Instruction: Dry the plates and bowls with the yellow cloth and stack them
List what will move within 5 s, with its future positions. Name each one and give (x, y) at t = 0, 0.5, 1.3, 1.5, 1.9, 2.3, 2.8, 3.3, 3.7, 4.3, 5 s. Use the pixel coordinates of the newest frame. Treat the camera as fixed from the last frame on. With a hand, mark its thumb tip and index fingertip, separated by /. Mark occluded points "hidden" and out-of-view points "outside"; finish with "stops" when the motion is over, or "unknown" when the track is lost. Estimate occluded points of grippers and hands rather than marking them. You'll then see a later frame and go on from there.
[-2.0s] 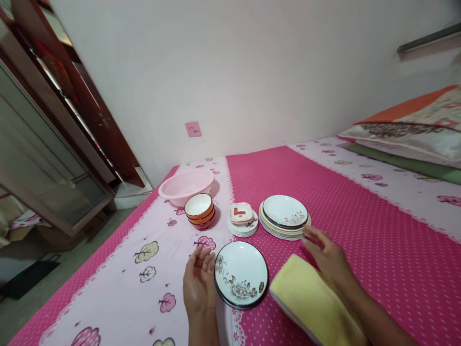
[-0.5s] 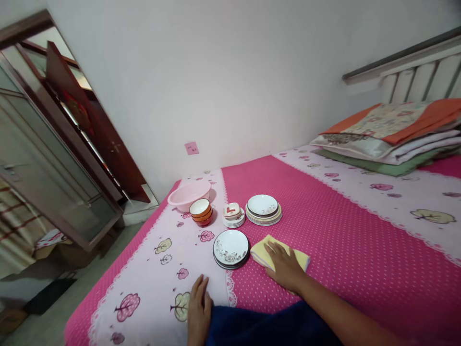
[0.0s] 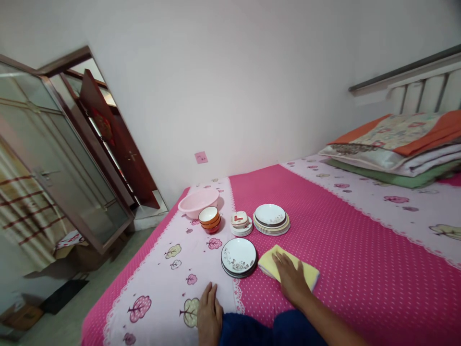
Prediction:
white floral plate with dark rim: (238, 256) (238, 256) (239, 256) (240, 256) (238, 258) (239, 258) (236, 258) (237, 257) (232, 262) (255, 281) (256, 278)
yellow cloth: (289, 269) (289, 269) (289, 269) (289, 269) (289, 269) (289, 269) (289, 269) (289, 269) (289, 269) (301, 253) (275, 280)
left hand: (216, 300)/(217, 285) (217, 303)/(217, 285) (228, 261)/(225, 269) (229, 263)/(226, 268) (229, 264)/(229, 271) (227, 260)/(226, 265) (229, 260)/(232, 269) (228, 262)/(229, 262) (229, 271)/(226, 263) (251, 296)/(254, 277) (234, 275)/(256, 268)
right hand: (284, 276)/(271, 255) (289, 281)/(277, 263) (291, 284)/(279, 265) (292, 284)/(279, 265) (291, 284)/(279, 264) (291, 284)/(279, 265) (289, 282)/(279, 264) (289, 282)/(279, 264) (289, 282)/(280, 266) (303, 249)/(309, 245) (275, 302)/(257, 291)

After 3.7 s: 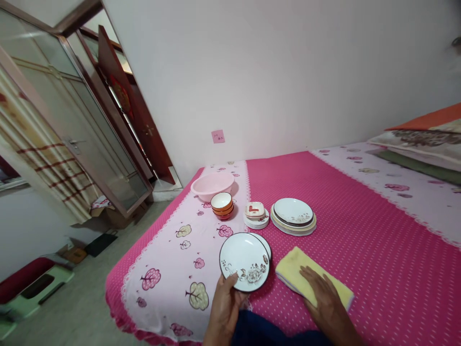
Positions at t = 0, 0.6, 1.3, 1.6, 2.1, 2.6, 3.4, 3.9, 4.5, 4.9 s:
white floral plate with dark rim: (244, 262) (269, 286) (271, 287) (274, 287) (273, 286) (273, 286) (273, 287) (276, 291) (275, 286) (276, 287)
yellow cloth: (314, 281) (335, 271) (292, 289) (277, 283) (302, 278) (287, 301) (278, 277) (282, 275) (296, 312) (272, 293)
left hand: (240, 272)/(236, 259) (262, 303)/(266, 278) (245, 276)/(271, 272) (252, 284)/(264, 279) (247, 276)/(271, 269) (249, 279)/(270, 278) (251, 283)/(264, 276) (252, 276)/(273, 270) (253, 273)/(277, 273) unknown
right hand: (307, 292)/(299, 272) (340, 268)/(345, 261) (289, 314)/(269, 296) (267, 304)/(249, 287) (291, 292)/(275, 280) (270, 329)/(259, 308) (277, 301)/(261, 285) (281, 290)/(262, 275) (286, 329)/(274, 319) (264, 307)/(251, 294)

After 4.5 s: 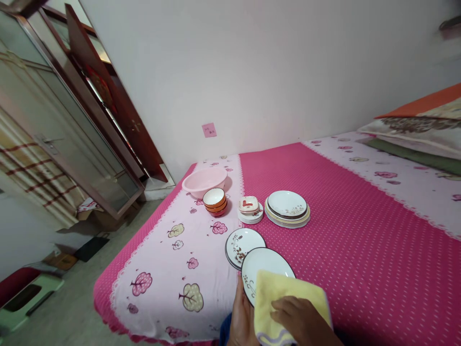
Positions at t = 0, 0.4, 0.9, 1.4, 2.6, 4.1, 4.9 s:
white floral plate with dark rim: (270, 284) (271, 286) (272, 287) (270, 286) (276, 295) stops
yellow cloth: (292, 309) (267, 292) (295, 273) (293, 313) (274, 274) (318, 295) (343, 281)
right hand: (281, 328)/(270, 318) (259, 306)/(246, 294) (288, 285)/(273, 275) (277, 338)/(267, 322) (267, 287)/(253, 277) (312, 303)/(294, 295) (348, 275)/(339, 262)

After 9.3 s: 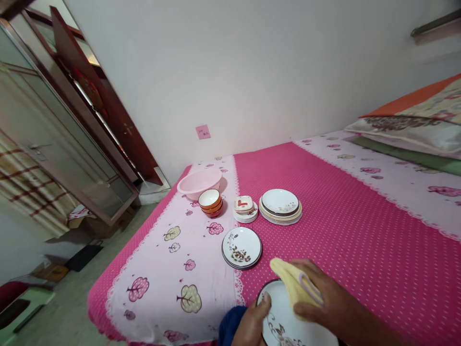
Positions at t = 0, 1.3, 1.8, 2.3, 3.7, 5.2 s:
white floral plate with dark rim: (297, 324) (266, 280) (278, 311) (264, 282) (277, 312) (271, 300)
yellow cloth: (297, 285) (298, 310) (314, 299) (299, 314) (315, 299) (312, 304)
left hand: (270, 293)/(288, 292) (246, 273)/(254, 265) (255, 270)/(254, 260) (236, 271)/(230, 263) (249, 267)/(250, 258) (235, 269)/(250, 265)
right hand: (292, 300)/(282, 263) (282, 289)/(278, 271) (296, 296)/(293, 287) (282, 295)/(287, 272) (297, 290)/(287, 275) (292, 282)/(286, 268)

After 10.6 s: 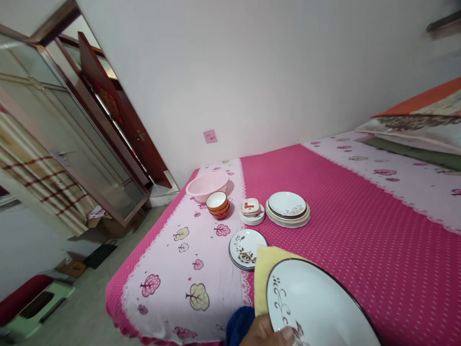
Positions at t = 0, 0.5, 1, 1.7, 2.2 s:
white floral plate with dark rim: hidden (267, 278) (298, 313) (260, 268) (252, 241)
yellow cloth: hidden (309, 310) (319, 272) (293, 269) (293, 240)

